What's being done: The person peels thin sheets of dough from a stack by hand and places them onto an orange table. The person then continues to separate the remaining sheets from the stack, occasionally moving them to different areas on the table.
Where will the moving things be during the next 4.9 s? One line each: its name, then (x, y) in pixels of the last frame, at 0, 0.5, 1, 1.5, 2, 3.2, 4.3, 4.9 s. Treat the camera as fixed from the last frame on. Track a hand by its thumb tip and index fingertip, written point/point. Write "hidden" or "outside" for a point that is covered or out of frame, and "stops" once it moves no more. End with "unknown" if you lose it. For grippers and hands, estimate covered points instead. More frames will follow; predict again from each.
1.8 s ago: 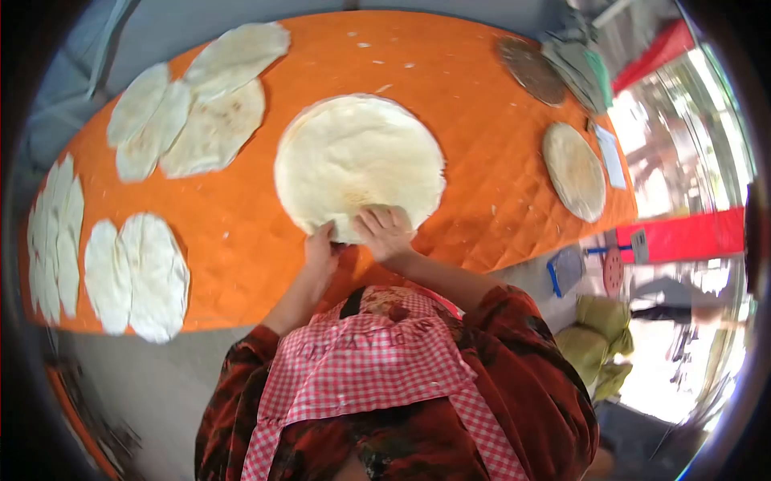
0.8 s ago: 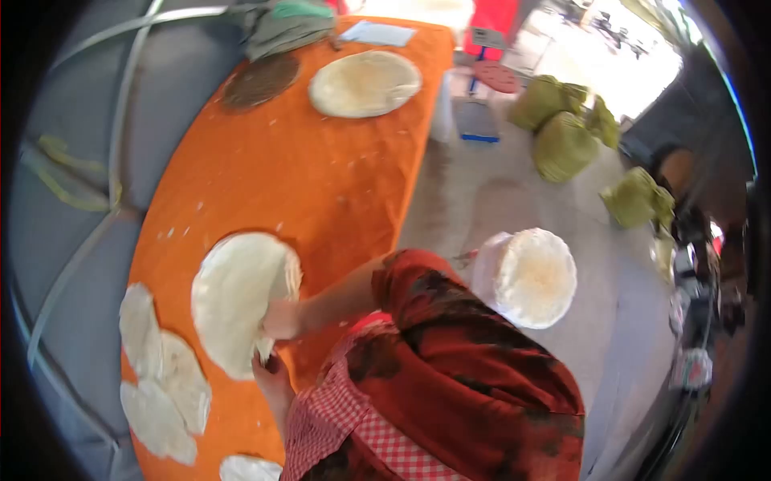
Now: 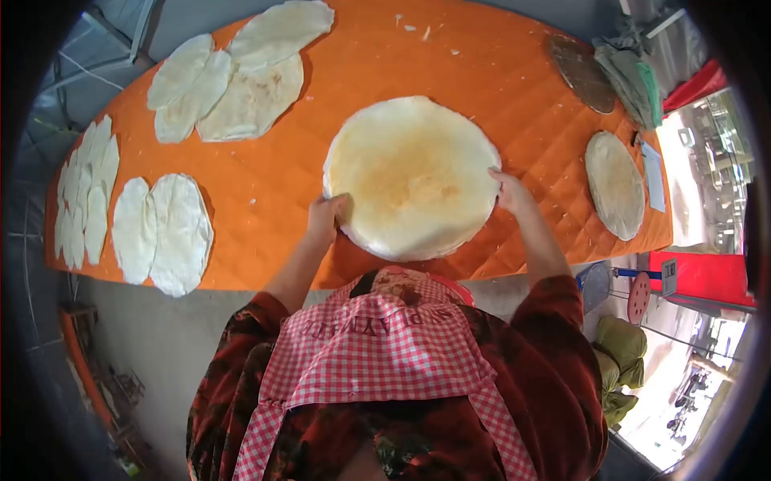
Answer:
thick stack of golden dough sheets: (412, 178) (420, 174) (417, 177) (418, 176) (420, 180) (419, 185) (441, 189) (443, 192)
left hand: (345, 195)/(345, 191) (361, 199)/(362, 195) (355, 190)/(361, 184) (361, 179)/(364, 178) (370, 198)/(369, 190) (376, 204)/(376, 196) (372, 182)/(368, 181) (384, 184)/(383, 181)
right hand: (489, 170)/(481, 169) (499, 173)/(491, 177) (502, 176)/(493, 177) (492, 183)/(488, 183) (453, 237)/(457, 229) (478, 244)/(464, 235) (505, 217)/(505, 218) (506, 219)/(500, 217)

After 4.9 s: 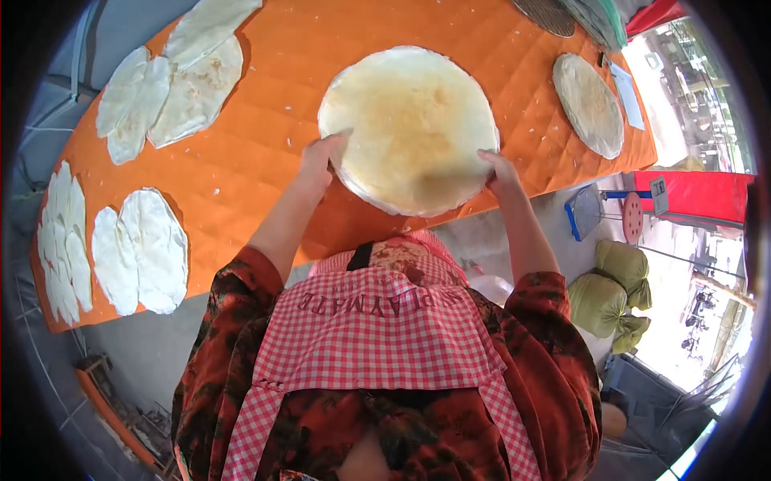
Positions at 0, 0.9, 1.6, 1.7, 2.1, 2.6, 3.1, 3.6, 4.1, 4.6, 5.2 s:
thick stack of golden dough sheets: (408, 131) (400, 133) (396, 139) (401, 137) (579, 102) (596, 109) (595, 108) (591, 101) stops
left hand: (343, 136)/(343, 135) (332, 167)/(336, 160) (315, 166)/(312, 153) (319, 161)/(328, 149) (516, 77)/(507, 71) (567, 94)/(559, 90) (572, 96)/(559, 76) (578, 116)/(578, 90) (333, 164)/(320, 153) (283, 178)/(274, 173) (283, 178)/(274, 169)
right hand: (482, 150)/(475, 149) (470, 118)/(464, 119) (462, 130)/(459, 119) (466, 133)/(464, 116) (625, 117)/(622, 99) (623, 129)/(620, 124) (621, 134)/(622, 134) (629, 140)/(638, 133) (516, 141)/(518, 147) (256, 42)/(252, 38) (231, 10)/(223, 14)

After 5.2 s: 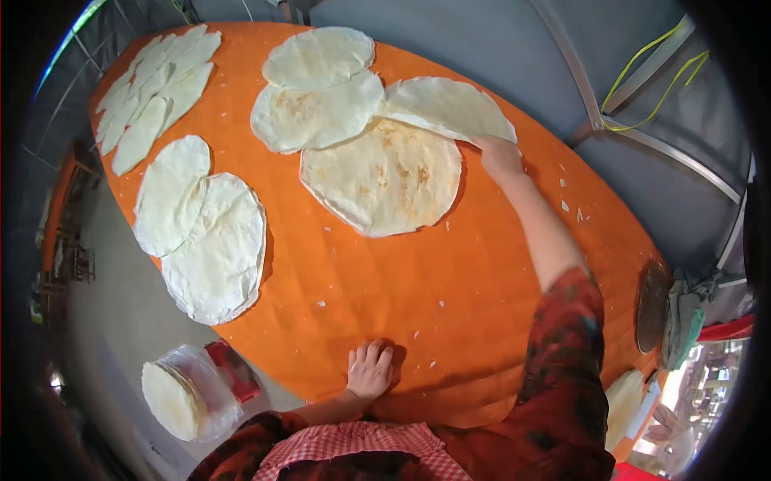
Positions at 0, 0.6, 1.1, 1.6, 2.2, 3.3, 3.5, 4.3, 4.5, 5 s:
thin stack of pale dough sheets: (448, 111) (420, 326) (420, 326) hidden hidden hidden hidden hidden hidden hidden
brown-spotted dough sheets: (382, 176) (378, 163) (401, 180) (529, 358) (529, 358) (529, 358) (529, 358) (529, 358) hidden hidden
dough sheets with golden center: (317, 113) (317, 113) (317, 113) (310, 115) (332, 147) (415, 304) (418, 309) (419, 312) (438, 319) (462, 320)
thin stack of pale dough sheets: (318, 58) (318, 58) (318, 58) (318, 58) (320, 59) (508, 267) (505, 273) (504, 273) hidden hidden
left hand: (389, 362)/(390, 349) (317, 354)/(318, 349) (232, 312)/(232, 310) (251, 129)/(252, 121) (296, 90)/(297, 86) (288, 376)/(292, 375) (286, 385)/(287, 382) (246, 367)/(246, 363) (229, 346)/(225, 340) (179, 297)/(165, 290)
right hand: (488, 148)/(478, 140) (339, 243)/(347, 215) (399, 227)/(394, 219) (322, 179)/(321, 178) (324, 185)/(328, 184) (466, 363)/(477, 355) (475, 370)/(486, 365) (468, 364)/(467, 350) (495, 365)/(501, 345) (279, 273)/(291, 273)

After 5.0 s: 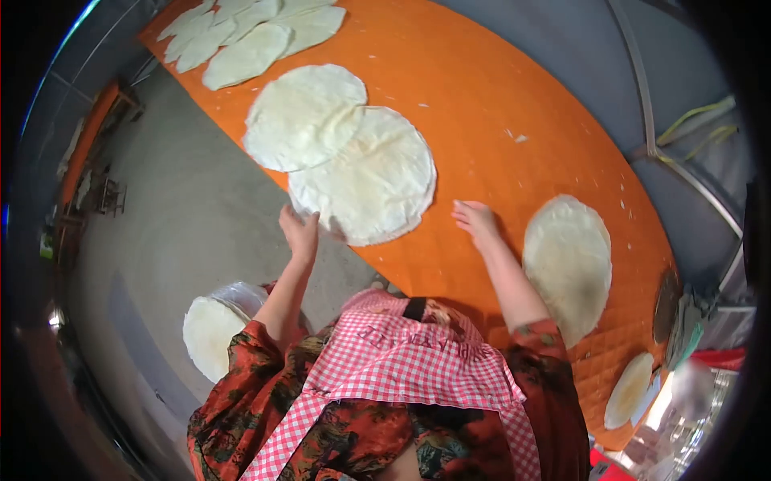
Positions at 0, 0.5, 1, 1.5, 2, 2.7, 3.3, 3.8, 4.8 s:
wrinkled white dough sheets: (366, 177) (385, 194) (371, 184) (585, 241) (577, 276) (571, 275) (565, 275) (570, 282) (578, 278)
left hand: (313, 215)/(292, 206) (312, 165)/(316, 153) (408, 242)/(410, 226) (483, 268)/(486, 253) (540, 309)/(535, 306) (547, 289)/(548, 276) (536, 290)/(533, 290) (534, 286)/(529, 287) (538, 290)/(538, 290)
right hand: (456, 202)/(458, 205) (433, 207)/(433, 200) (417, 208)/(421, 204) (617, 294)/(624, 273) (613, 316)/(618, 303) (563, 278)/(564, 277) (636, 309)/(635, 310) (640, 287)/(639, 281) (557, 304)/(558, 297)

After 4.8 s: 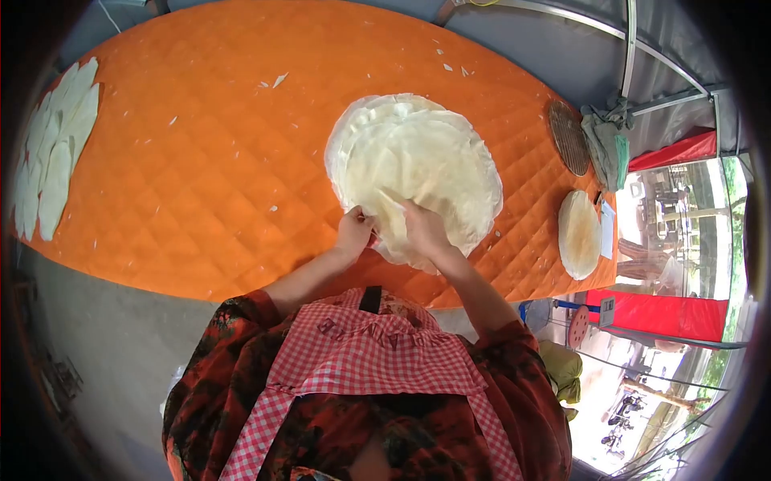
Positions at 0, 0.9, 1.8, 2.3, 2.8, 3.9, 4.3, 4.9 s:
wrinkled white dough sheets: (410, 178) (409, 184) (410, 180) (402, 186) (408, 180) (348, 152) stops
left hand: (374, 217)/(375, 217) (389, 217)/(392, 219) (363, 218)/(373, 216) (337, 219)/(344, 216) (351, 221)/(358, 217) (369, 206)/(367, 197) (397, 202)/(390, 193) (407, 208)/(404, 211)
right hand: (404, 219)/(401, 210) (563, 115)/(554, 105) (373, 223)/(381, 210) (616, 132)/(613, 135) (384, 213)/(387, 212) (544, 154)/(535, 147) (442, 213)/(438, 204) (423, 198)/(424, 192)

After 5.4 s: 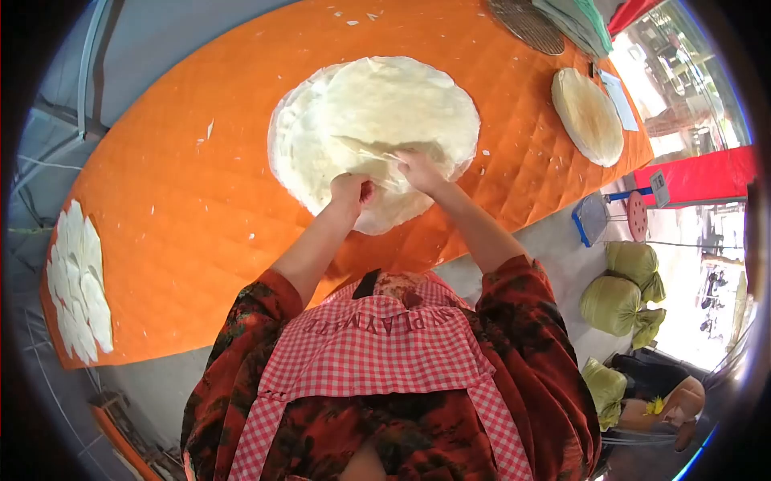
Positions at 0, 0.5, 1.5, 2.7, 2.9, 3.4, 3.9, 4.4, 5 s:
bunch of thin round dough sheets: (400, 120) (393, 118) (402, 129) (490, 105) (490, 149) (525, 136) stops
left hand: (365, 176)/(364, 176) (366, 171)/(364, 163) (365, 180)/(365, 176) (446, 150)/(451, 144) (454, 179)/(451, 174) (502, 180)/(499, 173) stops
right hand: (400, 164)/(393, 153) (381, 171)/(384, 152) (399, 170)/(398, 166) (559, 105)/(550, 98) (538, 163)/(532, 160) (565, 142)/(572, 126) (525, 182)/(522, 161) (533, 172)/(527, 158) (531, 170)/(524, 162)

